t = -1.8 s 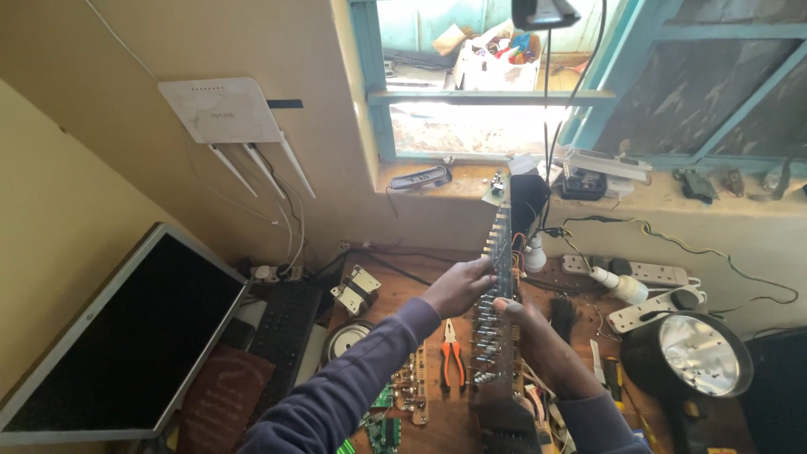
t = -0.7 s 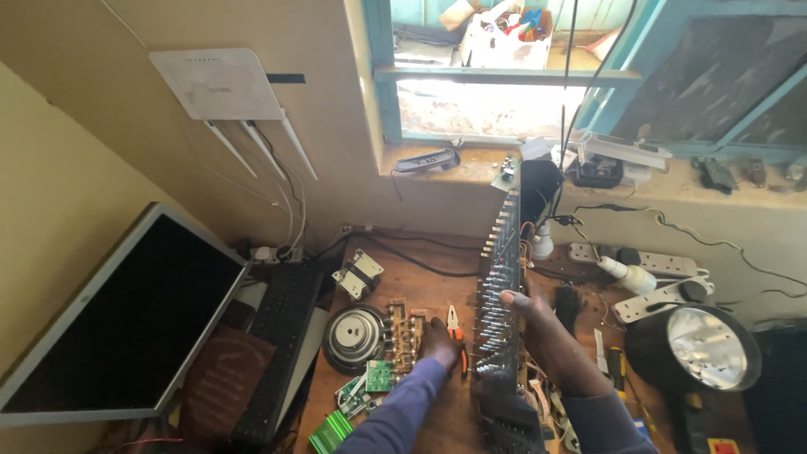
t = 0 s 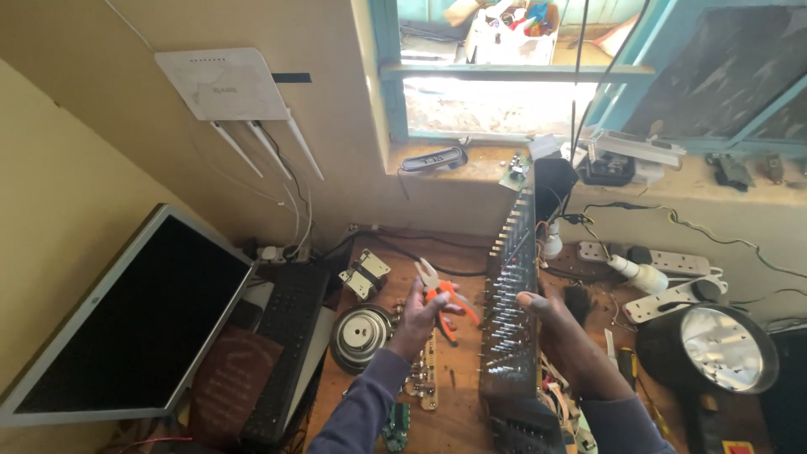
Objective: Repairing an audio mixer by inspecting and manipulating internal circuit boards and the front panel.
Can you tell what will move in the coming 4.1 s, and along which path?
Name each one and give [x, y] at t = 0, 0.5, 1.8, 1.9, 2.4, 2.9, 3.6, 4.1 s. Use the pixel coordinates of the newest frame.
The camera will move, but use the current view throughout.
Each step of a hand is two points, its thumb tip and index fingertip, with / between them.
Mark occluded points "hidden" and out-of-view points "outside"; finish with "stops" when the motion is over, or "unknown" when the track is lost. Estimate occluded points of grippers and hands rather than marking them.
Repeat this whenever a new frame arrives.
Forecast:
orange-handled pliers: [441, 293] [441, 268] [489, 266] [488, 266] [491, 256] [482, 264] [486, 262] [495, 254]
left hand: [447, 292]/[443, 276] [442, 268]/[445, 254] [465, 263]/[475, 255] [462, 265]/[473, 254] [478, 250]/[483, 255] [463, 274]/[479, 257] [461, 280]/[476, 262] [502, 272]/[503, 241]

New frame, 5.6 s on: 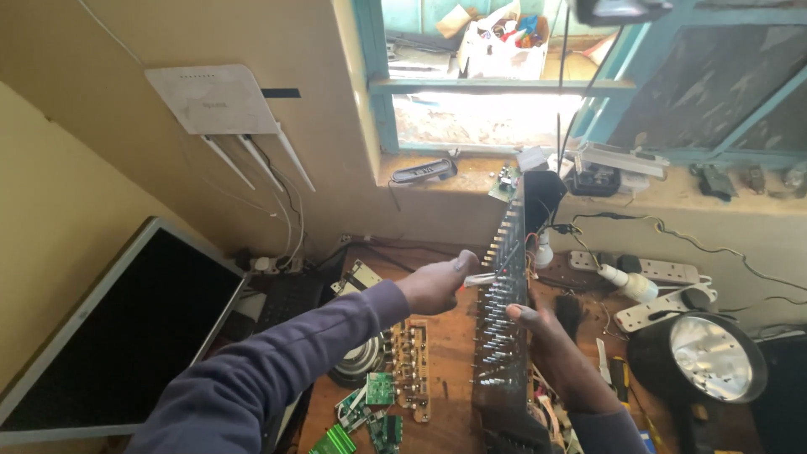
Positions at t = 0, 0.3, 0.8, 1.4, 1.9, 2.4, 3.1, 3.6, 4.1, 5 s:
left hand: [447, 292]/[469, 267] [457, 287]/[470, 270] [465, 280]/[476, 258] [449, 289]/[476, 263] [453, 294]/[474, 276] [468, 279]/[481, 258] [452, 293]/[467, 275] [458, 291]/[472, 277] [473, 292]/[475, 280] [473, 284]/[478, 272]
right hand: [506, 307]/[480, 283] [509, 305]/[491, 277] [509, 305]/[490, 281] [506, 303]/[485, 282] [508, 305]/[491, 280] [510, 306]/[494, 278] [506, 305]/[483, 279] [509, 305]/[488, 281] [508, 304]/[494, 277] [511, 303]/[498, 275]

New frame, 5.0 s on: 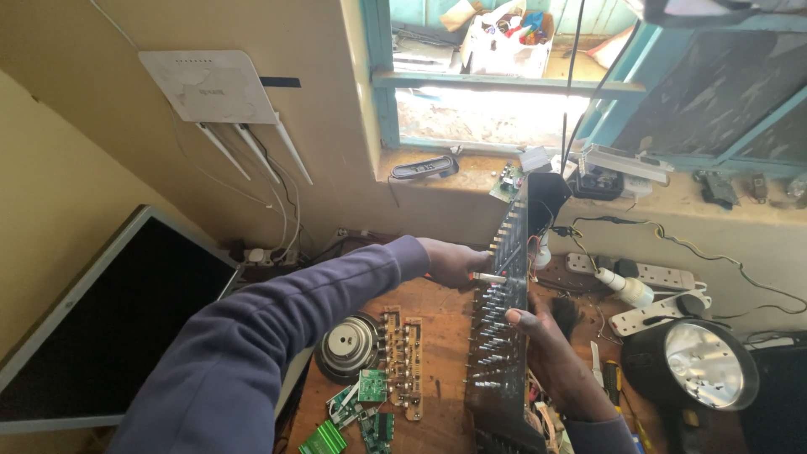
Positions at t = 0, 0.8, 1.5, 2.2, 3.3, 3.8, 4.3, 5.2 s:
orange-handled pliers: [473, 276] [439, 308] [446, 342] stops
left hand: [470, 285]/[476, 274] [436, 329]/[428, 296] [504, 280]/[502, 281] [501, 279]/[496, 284] [503, 284]/[500, 286] [502, 283]/[497, 289] [505, 283]/[491, 290] [507, 285]/[498, 288]
right hand: [511, 310]/[498, 279] [506, 311]/[489, 287] [507, 311]/[488, 278] [506, 313]/[488, 282] [507, 313]/[478, 301] [505, 317]/[474, 313] [506, 317]/[480, 297] [506, 323]/[482, 296]

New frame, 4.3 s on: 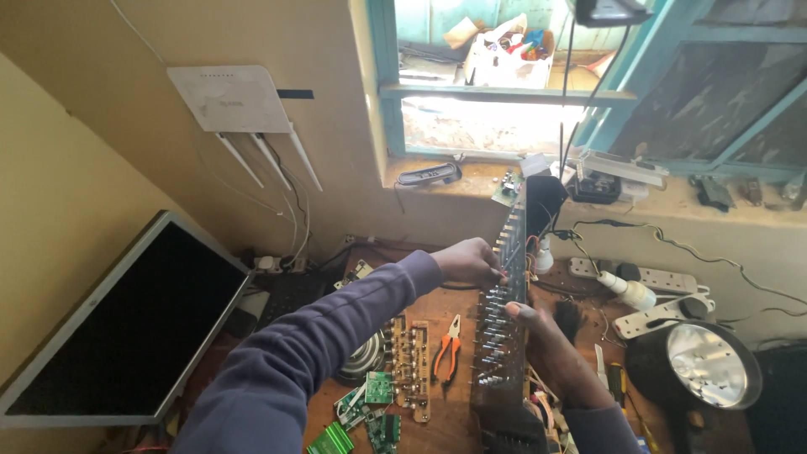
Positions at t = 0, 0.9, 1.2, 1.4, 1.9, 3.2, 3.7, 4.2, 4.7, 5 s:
long black mixer front panel with circuit boards: [504, 317] [506, 320] [505, 317] [505, 318] [512, 322] [524, 339] [531, 340] [531, 343] stops
left hand: [507, 280]/[494, 286] [509, 281]/[500, 284] [505, 278]/[495, 289] [502, 278]/[502, 281] [503, 278]/[499, 288] [503, 389]/[504, 393] [501, 378]/[503, 390] [504, 376]/[503, 394] [509, 375]/[505, 390] [511, 376]/[507, 396]
right hand: [506, 304]/[482, 289] [506, 309]/[485, 287] [503, 305]/[480, 296] [505, 306]/[482, 288] [510, 304]/[488, 298] [609, 403]/[612, 393] [610, 437]/[613, 430] [604, 427]/[607, 425] [608, 421]/[610, 407] [615, 427]/[609, 417]

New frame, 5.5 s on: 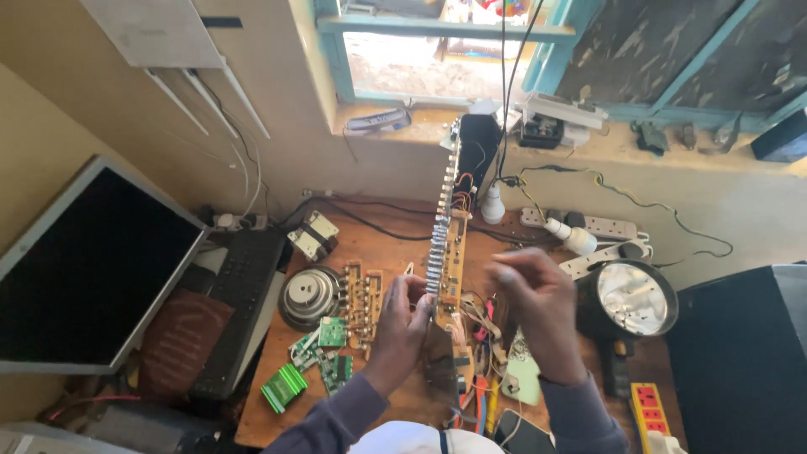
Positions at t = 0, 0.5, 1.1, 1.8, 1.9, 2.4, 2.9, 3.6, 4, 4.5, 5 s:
long black mixer front panel with circuit boards: [449, 265] [427, 249] [425, 262] [409, 267] [413, 270] [409, 268] [409, 269] [409, 265] [405, 265] [409, 263] [411, 263]
left hand: [427, 298]/[427, 291] [408, 258]/[410, 259] [412, 288]/[411, 289] [388, 308]/[392, 310] [392, 305]/[392, 305] [400, 305]/[405, 309] [403, 310]/[411, 308] [416, 315]/[418, 303] [417, 319]/[410, 300] [414, 304]/[414, 310] [419, 314]/[418, 305]
right hand: [492, 268]/[494, 263] [413, 259]/[409, 252] [446, 285]/[441, 279] [422, 310]/[424, 276] [415, 292]/[408, 289] [436, 325]/[408, 294] [412, 288]/[404, 297] [408, 286]/[406, 299] [405, 287]/[407, 302] [405, 285]/[401, 292] [407, 287]/[401, 289]

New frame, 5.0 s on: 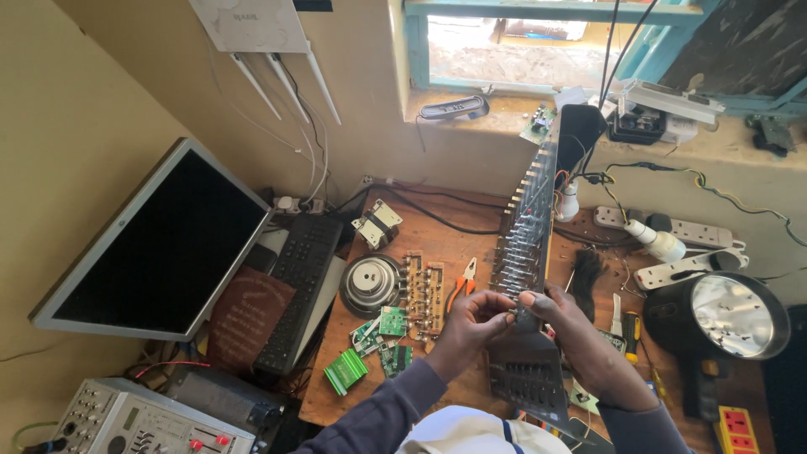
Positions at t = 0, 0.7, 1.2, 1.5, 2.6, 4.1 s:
left hand: [514, 317]/[513, 308] [503, 314]/[500, 292] [505, 322]/[513, 305] [511, 310]/[509, 309] [496, 324]/[503, 301] [517, 304]/[506, 310]
right hand: [521, 293]/[506, 293] [522, 293]/[507, 287] [523, 291]/[513, 285] [522, 292]/[506, 290] [522, 294]/[506, 282] [529, 337]/[516, 299]

